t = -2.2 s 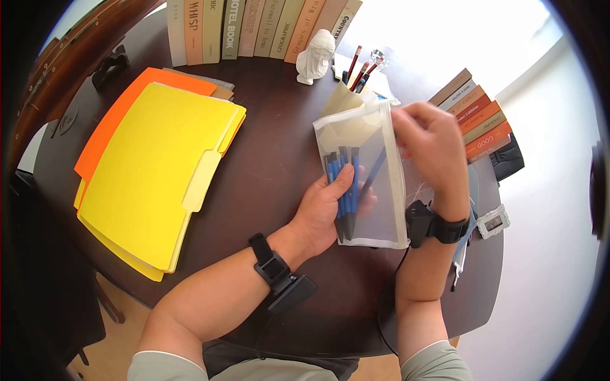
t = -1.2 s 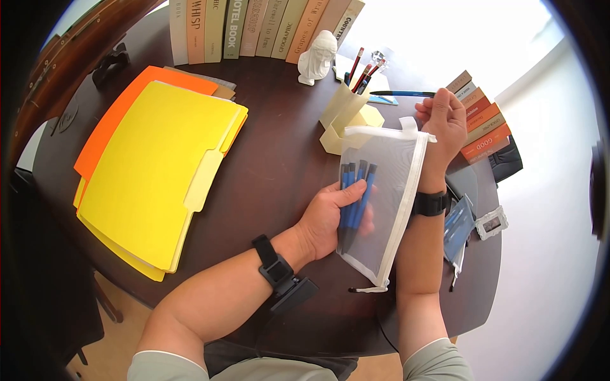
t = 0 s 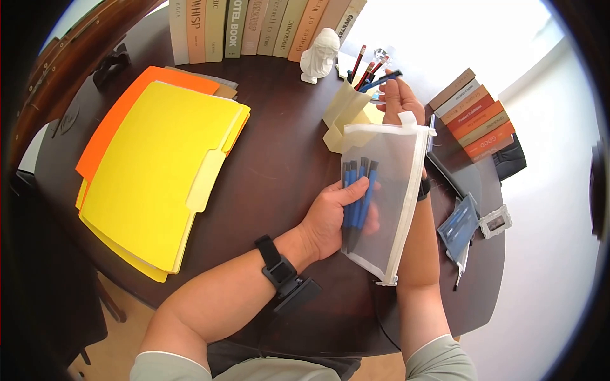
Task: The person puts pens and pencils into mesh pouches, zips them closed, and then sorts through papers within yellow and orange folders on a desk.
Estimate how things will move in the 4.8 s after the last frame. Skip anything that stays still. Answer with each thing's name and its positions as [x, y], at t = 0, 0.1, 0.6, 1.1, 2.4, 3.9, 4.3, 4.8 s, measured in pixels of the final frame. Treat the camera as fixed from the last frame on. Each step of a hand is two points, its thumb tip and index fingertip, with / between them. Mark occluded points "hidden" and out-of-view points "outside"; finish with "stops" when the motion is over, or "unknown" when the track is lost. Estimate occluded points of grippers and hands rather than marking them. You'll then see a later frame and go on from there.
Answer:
white mesh zipper pouch: [381, 197] [380, 197] [380, 196] [384, 199] [372, 188] [398, 225] [400, 236] [399, 240]
single blue pen: [380, 81] [379, 73] [390, 87] [367, 84] hidden hidden hidden hidden
bunch of blue pens: [356, 203] [355, 202] [355, 201] [359, 204] [355, 200] [374, 223] [382, 241] [400, 252]
left hand: [364, 178]/[373, 188] [361, 175]/[371, 186] [363, 176]/[372, 186] [365, 179]/[375, 188] [363, 180]/[377, 184] [384, 207]/[391, 211] [389, 220]/[398, 225] [393, 228]/[399, 216]
right hand: [386, 81]/[384, 77] [382, 83]/[385, 73] [397, 75]/[410, 65] [381, 79]/[390, 63] [397, 93]/[403, 78] [418, 241]/[424, 224] [406, 251]/[411, 234] [408, 252]/[395, 237]

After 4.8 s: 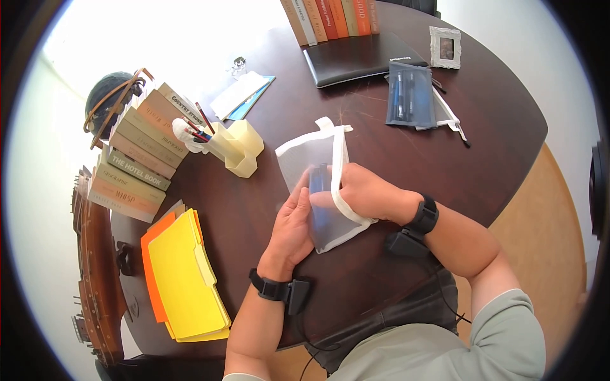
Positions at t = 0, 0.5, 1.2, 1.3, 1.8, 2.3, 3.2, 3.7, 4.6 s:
white mesh zipper pouch: [320, 189] [309, 178] [292, 177] [293, 177] [294, 181] [294, 180] [294, 181] [295, 181] [299, 179]
bunch of blue pens: [320, 200] [329, 168] [210, 87] [203, 95] [200, 112] [200, 112] [202, 117] [202, 119] [204, 134]
left hand: [304, 187]/[314, 168] [282, 182]/[299, 164] [265, 184]/[286, 166] stops
right hand: [315, 199]/[314, 191] [327, 155]/[327, 152] [199, 76]/[212, 73] [192, 86]/[204, 83] [188, 110]/[204, 106] [187, 113]/[201, 107] [192, 123]/[205, 117] [194, 129]/[207, 120] [196, 127]/[191, 105]

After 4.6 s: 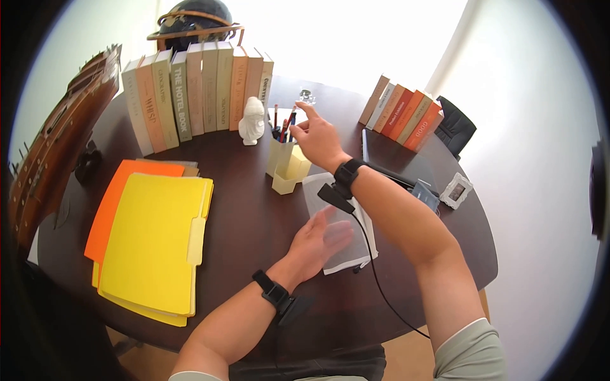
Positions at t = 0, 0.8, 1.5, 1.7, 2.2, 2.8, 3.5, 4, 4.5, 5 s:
white mesh zipper pouch: [340, 223] [355, 218] [402, 232] [404, 235] [402, 235] [399, 234] [381, 236] [385, 250] [400, 257] [382, 250]
gray-blue mesh zipper pouch: [425, 196] [425, 196] [425, 196] [425, 196] [425, 196] [425, 196] [425, 196] [420, 211] [415, 211] [418, 202]
left hand: [321, 212]/[333, 210] [319, 211]/[331, 207] [334, 215]/[340, 210] [334, 219]/[342, 217] [334, 218]/[341, 214] [331, 216]/[335, 209] [329, 218]/[334, 210] [342, 233]/[338, 216] [355, 253]/[350, 221] [349, 249]/[342, 217]
right hand: [294, 126]/[298, 106] [380, 165]/[379, 154] [377, 236]/[374, 226] [377, 244]/[374, 229] [368, 255]/[368, 235] [373, 240]/[379, 222] [401, 219]/[407, 208] [419, 221]/[434, 211] [421, 221]/[437, 206] [426, 214]/[434, 198]

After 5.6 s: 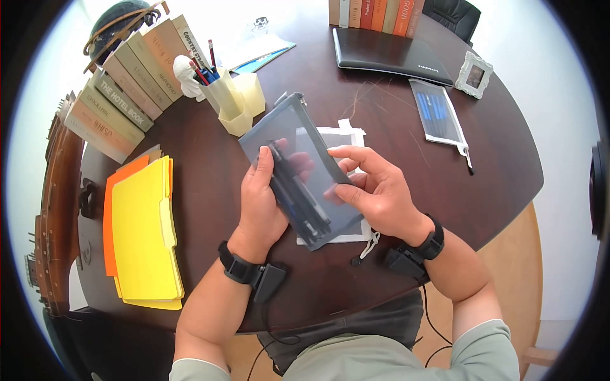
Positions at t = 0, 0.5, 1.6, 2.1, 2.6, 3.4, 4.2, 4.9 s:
gray-blue mesh zipper pouch: [300, 171] [320, 198] [294, 180] [301, 190] [306, 198] [326, 212] [330, 197] [317, 176]
bunch of black and blue pens: [295, 192] [311, 208] [283, 199] [286, 210] [290, 216] [305, 222] [316, 207] [347, 171]
left hand: [260, 147]/[287, 142] [294, 159]/[311, 156] [242, 143]/[261, 138] [257, 144]/[277, 141] [268, 145]/[293, 146] [281, 151]/[319, 146] [299, 156]/[327, 152] [270, 151]/[299, 140]
right hand: [339, 189]/[331, 155] [361, 154]/[354, 129] [368, 196]/[363, 192] [345, 182]/[334, 169] [340, 213]/[329, 193] [310, 231]/[305, 201] [321, 192]/[315, 174] [363, 144]/[359, 145]

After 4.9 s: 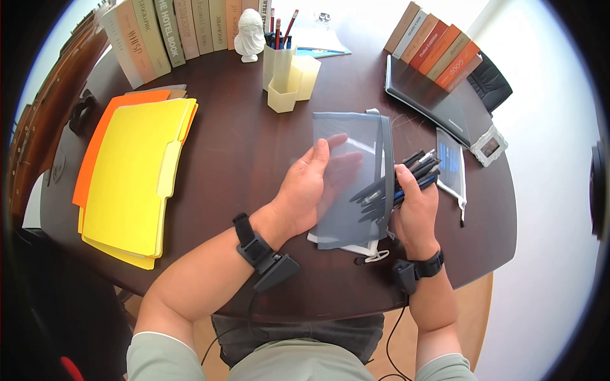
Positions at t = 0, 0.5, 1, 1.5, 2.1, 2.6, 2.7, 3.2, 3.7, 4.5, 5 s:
gray-blue mesh zipper pouch: [352, 180] [341, 168] [340, 171] [334, 171] [331, 174] [334, 172] [334, 172] [334, 172] [332, 173] [336, 168] [335, 168]
bunch of black and blue pens: [398, 186] [451, 136] [359, 47] [337, 59] [331, 73] [354, 58] [353, 58] [338, 55] [331, 68] [355, 56] [342, 60]
left hand: [322, 140]/[346, 141] [312, 132]/[336, 134] [318, 142]/[333, 137] stops
right hand: [404, 168]/[398, 168] [465, 116]/[458, 110] [354, 28]/[362, 32] [334, 42]/[340, 46] [322, 58]/[328, 59] [353, 37]/[363, 39] [349, 36]/[362, 39] [331, 38]/[344, 35] [315, 49]/[325, 47] [359, 30]/[360, 30] [340, 38]/[346, 36]

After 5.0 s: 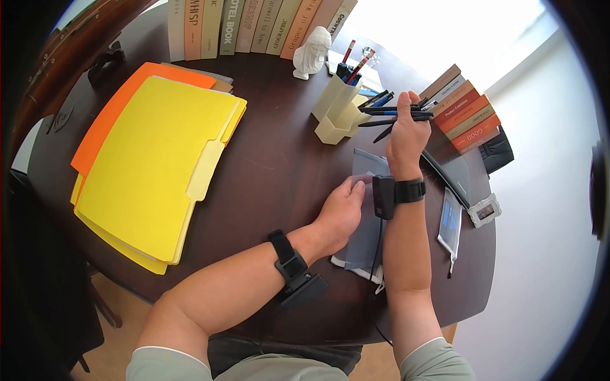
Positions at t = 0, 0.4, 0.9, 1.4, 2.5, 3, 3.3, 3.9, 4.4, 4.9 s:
bunch of black and blue pens: [398, 114] [398, 112] [398, 113] [393, 114] [403, 120] [394, 129] [399, 134] [406, 144] [412, 96] [396, 95]
right hand: [406, 95]/[407, 92] [404, 89]/[409, 88] [400, 88]/[406, 90] [394, 87]/[406, 85] [418, 95]/[413, 95] [397, 106]/[399, 104] [396, 116]/[404, 114] [406, 128]/[400, 136] [410, 78]/[408, 83] [391, 78]/[390, 89]

